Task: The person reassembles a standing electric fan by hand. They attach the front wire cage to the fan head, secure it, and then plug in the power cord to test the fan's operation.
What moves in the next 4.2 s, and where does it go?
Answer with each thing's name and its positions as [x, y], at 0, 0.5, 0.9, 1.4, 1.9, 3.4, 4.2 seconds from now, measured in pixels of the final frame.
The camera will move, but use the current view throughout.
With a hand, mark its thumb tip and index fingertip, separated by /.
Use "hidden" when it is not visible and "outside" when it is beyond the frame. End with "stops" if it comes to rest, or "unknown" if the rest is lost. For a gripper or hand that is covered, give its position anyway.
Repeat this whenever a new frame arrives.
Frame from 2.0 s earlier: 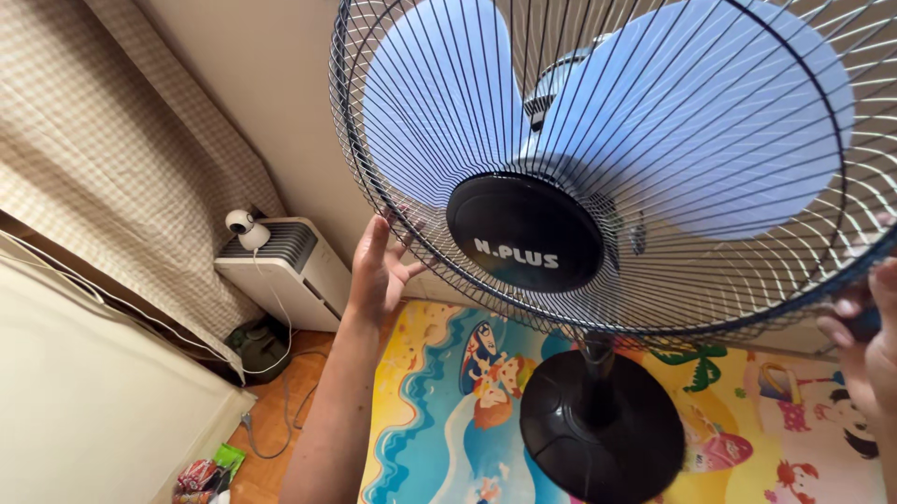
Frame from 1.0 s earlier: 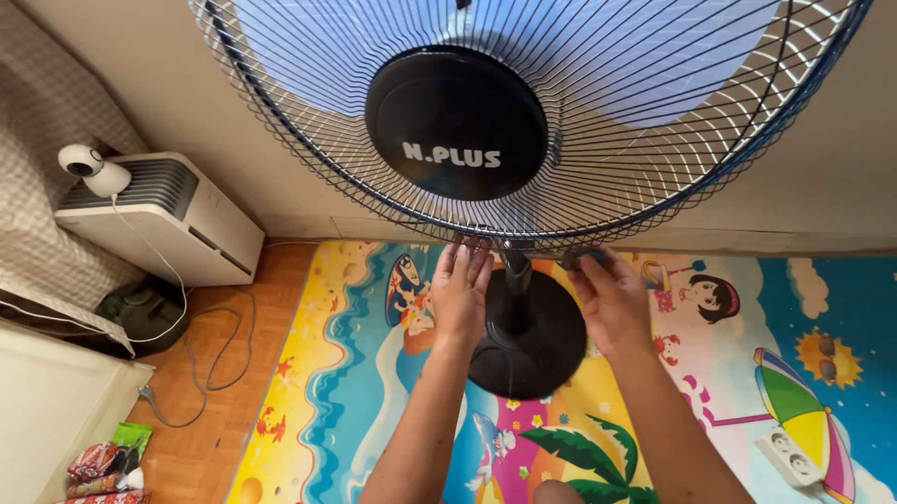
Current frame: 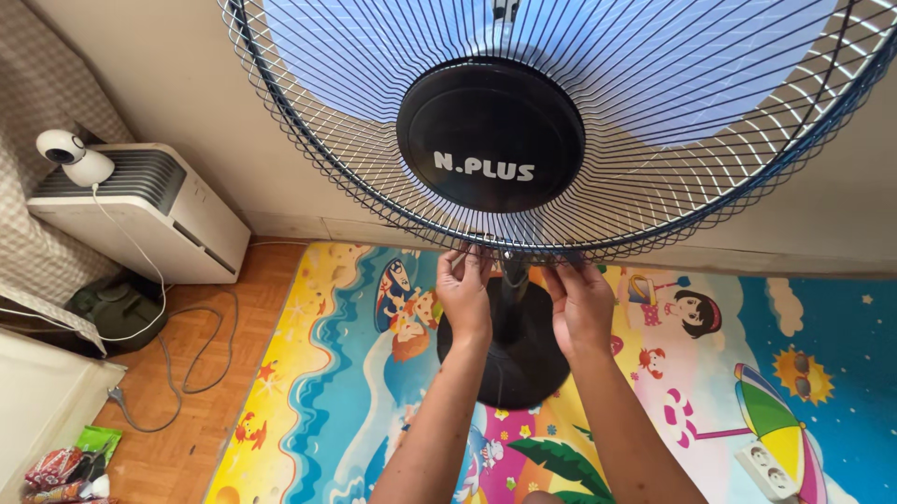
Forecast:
black standing fan with blue blades: [491, 137] [483, 137] [487, 150] [506, 154] stops
blue and black screwdriver: [563, 260] [547, 261] [548, 266] stops
right hand: [563, 262]/[563, 250] [540, 269]/[543, 252] [544, 263]/[541, 263] [566, 258]/[558, 263] [554, 276]/[549, 259] [548, 282]/[555, 266] [550, 286]/[553, 264]

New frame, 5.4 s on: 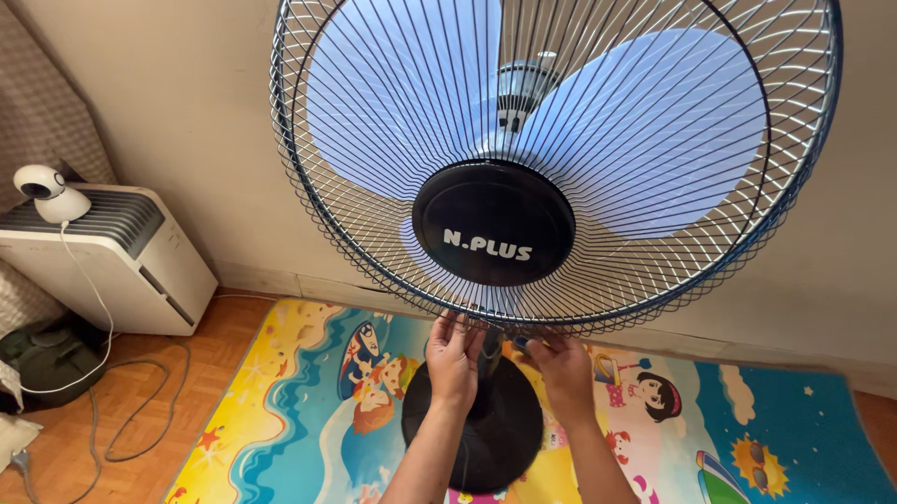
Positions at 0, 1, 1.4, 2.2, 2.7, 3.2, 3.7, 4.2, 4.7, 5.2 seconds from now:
blue and black screwdriver: [527, 339] [524, 336] [522, 337] [523, 340] [522, 339] [519, 338] [517, 343] [574, 348] [721, 338] [705, 311]
left hand: [460, 319]/[461, 307] [458, 320]/[458, 310] [458, 320]/[459, 309] [459, 321]/[461, 309] [462, 323]/[464, 311] [461, 323]/[463, 312] [460, 325]/[464, 313] [434, 320]/[430, 304] [270, 187]/[263, 165] [322, 200]/[322, 177]
right hand: [535, 343]/[536, 328] [536, 335]/[531, 331] [525, 350]/[530, 338] [521, 353]/[525, 330] [536, 334]/[534, 327] [533, 330]/[526, 335] [530, 343]/[526, 340] [596, 346]/[586, 345] [755, 294]/[740, 265] [746, 259]/[723, 264]

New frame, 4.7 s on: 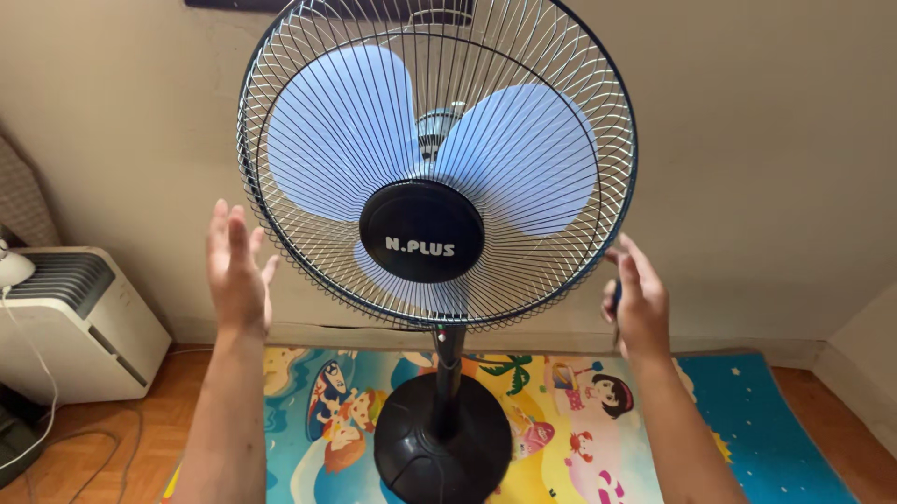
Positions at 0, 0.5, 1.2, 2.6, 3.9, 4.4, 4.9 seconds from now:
black standing fan with blue blades: [422, 232] [436, 240] [431, 215] stops
blue and black screwdriver: [617, 301] [602, 282] [627, 271] [536, 445] [267, 222] outside [171, 165]
gray power plug with cord: hidden hidden hidden hidden hidden [561, 11] [569, 175]
left hand: [236, 223]/[226, 209] [281, 230]/[279, 214] [252, 205]/[243, 183] [458, 462]/[458, 440] [307, 224]/[301, 219] outside [225, 181]/[207, 179]
right hand: [630, 261]/[623, 243] [623, 237]/[608, 244] [641, 226]/[636, 205] [541, 413]/[528, 401] [536, 206]/[537, 213] outside/[552, 15] [592, 232]/[598, 240]

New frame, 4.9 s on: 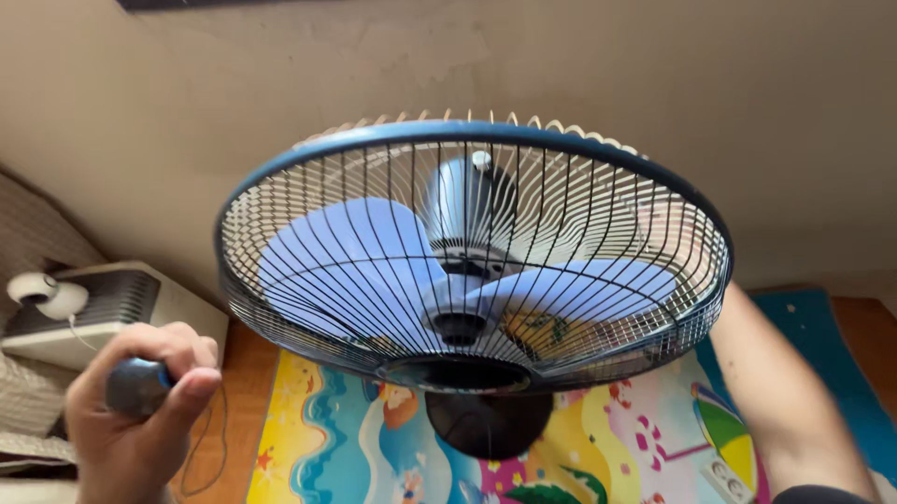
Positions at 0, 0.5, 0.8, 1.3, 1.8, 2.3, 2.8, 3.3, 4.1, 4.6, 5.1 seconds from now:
blue and black screwdriver: [137, 386] [401, 476] [527, 473] outside outside outside outside outside [457, 498] [560, 472] [634, 444]
gray power plug with cord: [648, 239] [654, 387] [657, 451] outside outside outside outside outside outside outside [862, 475]
left hand: [209, 378]/[187, 375] [429, 499]/[412, 493] [561, 474]/[562, 450] outside/[581, 503] outside outside outside outside/[603, 495] outside/[481, 490] [595, 486]/[578, 465] [657, 455]/[645, 438]
right hand: [639, 227]/[646, 235] [640, 359]/[635, 356] [632, 412]/[626, 409] [616, 473]/[599, 476] outside outside outside [756, 476]/[745, 463] outside outside [755, 470]/[766, 460]

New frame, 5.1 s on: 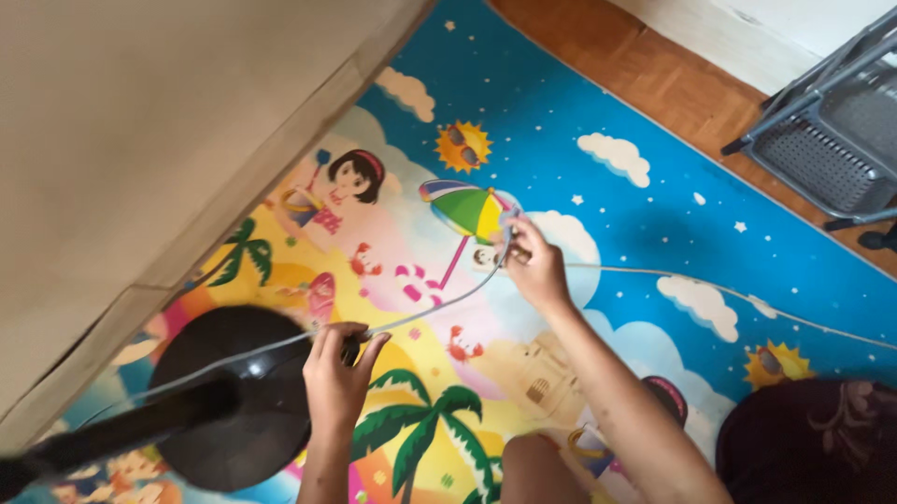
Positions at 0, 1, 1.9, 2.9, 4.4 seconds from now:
black standing fan with blue blades: [98, 441] [98, 441] [98, 441] [98, 441] outside
gray power plug with cord: [510, 223] [486, 258] [451, 272] [466, 294] [466, 294]
white power strip: [489, 258] [498, 266] [461, 276] [484, 292] [484, 292]
left hand: [384, 337]/[360, 331] [389, 301]/[384, 305] [379, 308]/[373, 306] [114, 474]/[105, 464] unknown
right hand: [504, 249]/[506, 229] [491, 264]/[491, 257] [455, 278]/[452, 273] [179, 361]/[166, 328] [40, 457]/[39, 439]

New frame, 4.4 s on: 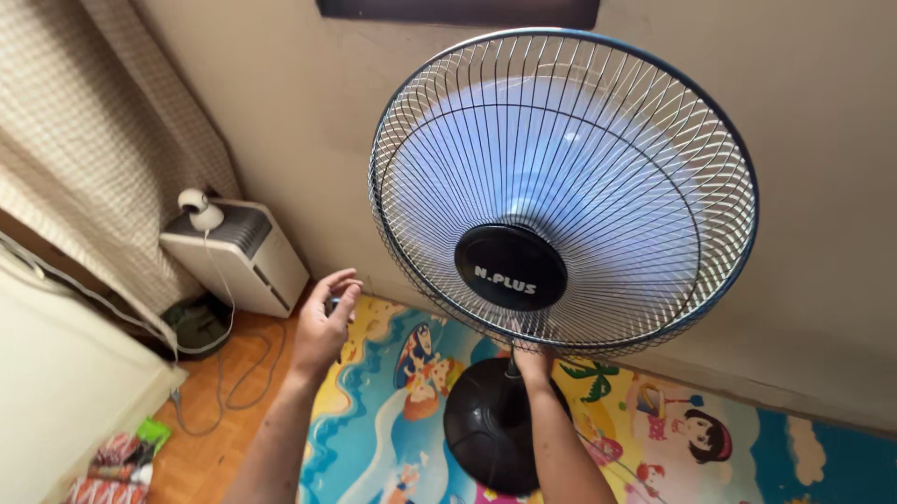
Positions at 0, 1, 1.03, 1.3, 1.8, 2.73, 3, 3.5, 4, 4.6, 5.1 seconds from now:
black standing fan with blue blades: [510, 267] [522, 289] [521, 288] [490, 295] [495, 293] [461, 280] stops
blue and black screwdriver: [332, 304] [341, 263] [345, 260] [352, 256] [358, 271] [447, 408] [467, 436] [518, 458] [515, 447] [522, 482] [523, 503]
left hand: [355, 290]/[355, 273] [365, 252]/[352, 208] [368, 250]/[354, 207] [373, 241]/[361, 205] [343, 226]/[376, 214] [441, 412]/[443, 399] [435, 417]/[443, 406] [423, 399]/[433, 394] [429, 406]/[441, 399] [438, 422]/[446, 414] [449, 451]/[451, 446]
right hand: [508, 330]/[511, 324] [507, 328]/[518, 311] [505, 329]/[516, 311] [579, 363]/[602, 356] [715, 364]/[724, 333] [481, 414]/[475, 402] [509, 427]/[488, 424] [518, 449]/[524, 439] [519, 438]/[522, 428] [513, 471]/[520, 468] [518, 475]/[529, 480]

